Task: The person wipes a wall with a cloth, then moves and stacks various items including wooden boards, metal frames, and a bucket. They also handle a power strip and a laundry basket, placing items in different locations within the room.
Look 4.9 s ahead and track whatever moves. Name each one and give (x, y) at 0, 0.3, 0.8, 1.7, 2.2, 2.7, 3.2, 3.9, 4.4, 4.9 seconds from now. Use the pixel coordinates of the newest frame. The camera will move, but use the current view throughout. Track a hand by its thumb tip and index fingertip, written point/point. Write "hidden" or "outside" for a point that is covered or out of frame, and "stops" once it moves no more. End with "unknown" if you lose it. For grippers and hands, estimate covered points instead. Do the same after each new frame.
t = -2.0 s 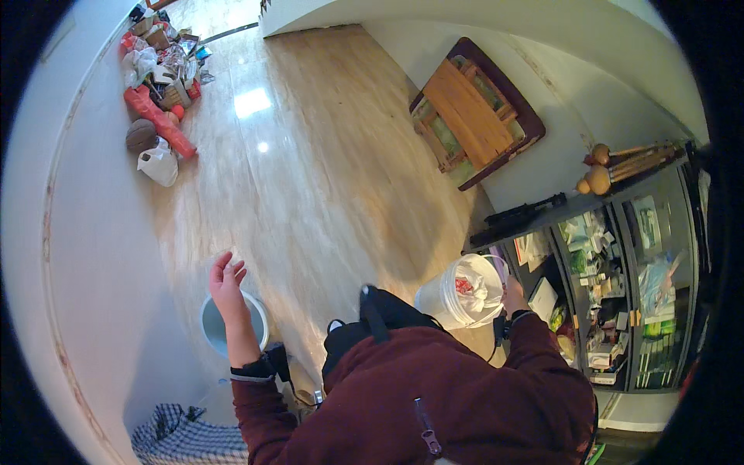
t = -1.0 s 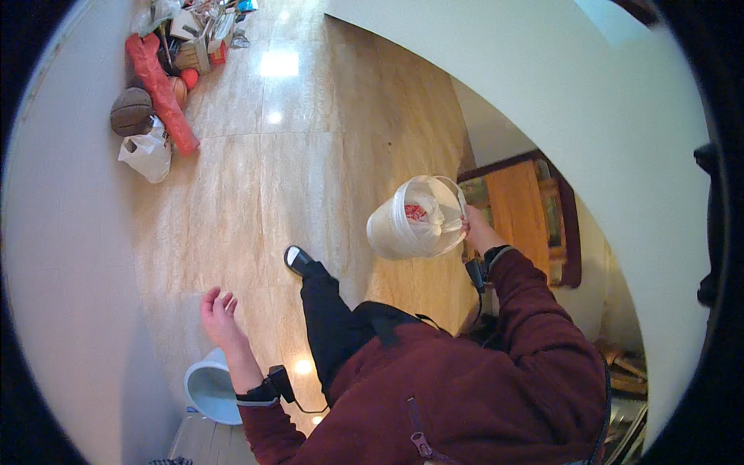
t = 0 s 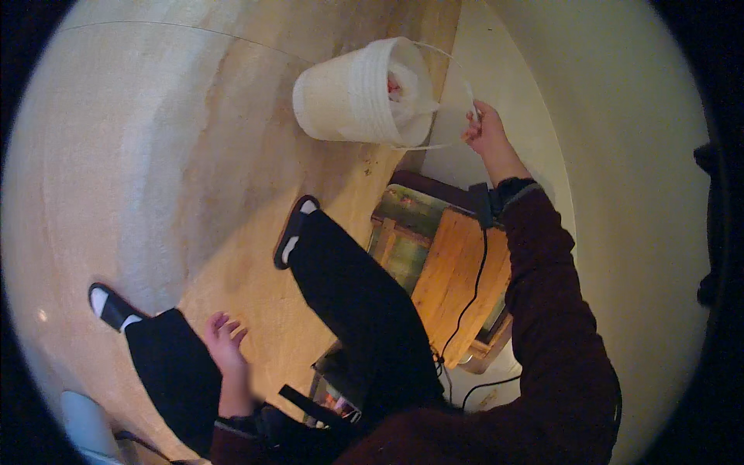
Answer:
white plastic bucket: (363, 93) (413, 114) (440, 143) (439, 144) (444, 143) outside stops
left hand: (227, 325)/(221, 313) (242, 320)/(234, 310) (268, 309)/(258, 300) (267, 303)/(257, 294) (274, 296)/(264, 287) (272, 321)/(262, 312) (172, 412)/(163, 398) unknown
right hand: (476, 100)/(475, 108) (494, 125)/(493, 133) (507, 155)/(504, 162) (444, 162)/(450, 163) (452, 162)/(459, 161) (425, 222)/(427, 218) (387, 231)/(395, 225) unknown

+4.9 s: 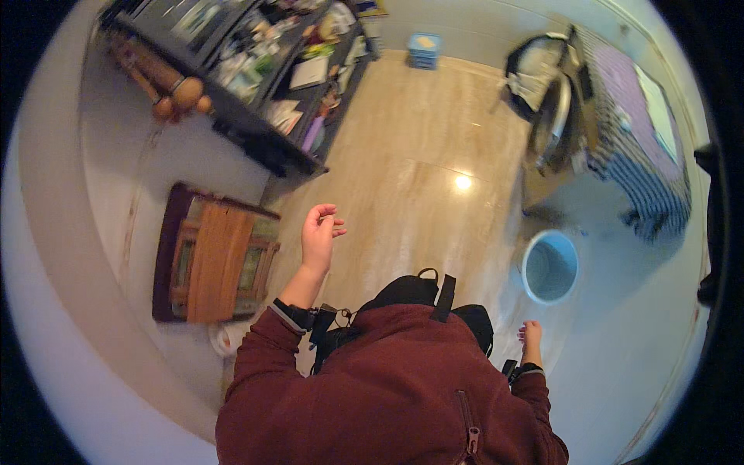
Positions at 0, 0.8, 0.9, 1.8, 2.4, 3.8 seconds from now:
left hand: (330, 218)/(332, 209) (355, 392)/(348, 385) (359, 399)/(352, 393) (367, 373)/(361, 366) (368, 371)/(361, 364) (350, 306)/(344, 297)
right hand: (526, 322)/(525, 324) (559, 236)/(559, 236) (557, 240)/(557, 241) (555, 244)/(556, 245) (555, 244)/(555, 245) (544, 244)/(543, 247)

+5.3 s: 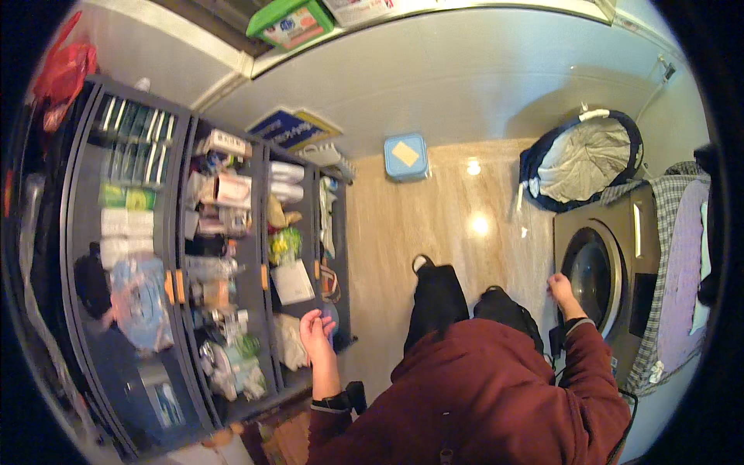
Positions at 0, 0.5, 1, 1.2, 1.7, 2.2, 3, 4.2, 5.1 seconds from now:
navy fabric laundry basket: (581, 160) (581, 160) (581, 160) (581, 160) (581, 160) (581, 160) (581, 160) (596, 159) (601, 186)
left hand: (318, 318)/(317, 311) (294, 186)/(297, 182) (300, 152)/(303, 148) (306, 140)/(309, 135) (294, 150)/(296, 147) (359, 88)/(364, 87) (561, 105)/(566, 107) (590, 134)/(589, 132) (599, 195)/(595, 203)
right hand: (549, 278)/(549, 283) (529, 275)/(529, 278) (546, 207)/(544, 211) (545, 227)/(543, 230) (531, 203)/(530, 208) (519, 264)/(515, 269) (502, 338)/(499, 338) (429, 287)/(425, 287) (440, 295)/(436, 296)

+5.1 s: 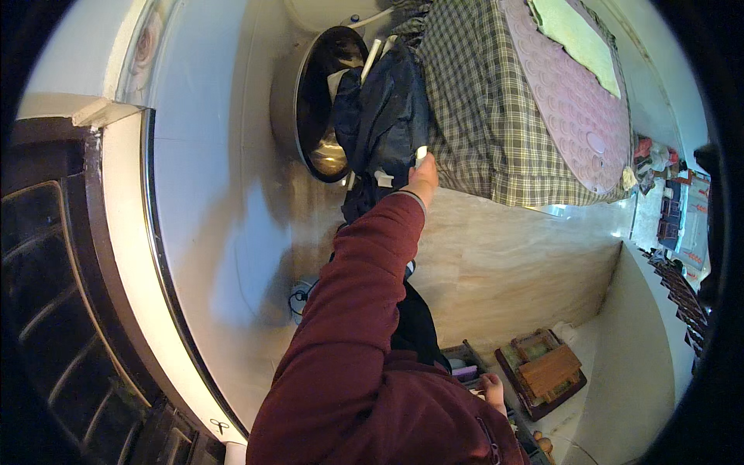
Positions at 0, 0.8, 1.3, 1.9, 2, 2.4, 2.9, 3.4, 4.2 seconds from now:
navy fabric laundry basket: (380, 126) (383, 130) (381, 130) (380, 129) (379, 129) (359, 114) (342, 132) (346, 131) (383, 159)
left hand: (412, 168)/(417, 171) (416, 188)/(418, 178) (415, 188)/(416, 179) (415, 190)/(418, 179) (414, 190)/(417, 179) (394, 169)/(391, 161) (321, 155)/(317, 148) (304, 158)/(304, 153) (360, 176)/(363, 169)
right hand: (483, 376)/(482, 377) (483, 374)/(481, 374) (480, 373)/(478, 374) (480, 372)/(477, 372) (479, 372)/(477, 373) (473, 372)/(473, 373) (471, 370)/(469, 371) (465, 368)/(463, 369) (423, 383)/(420, 382)

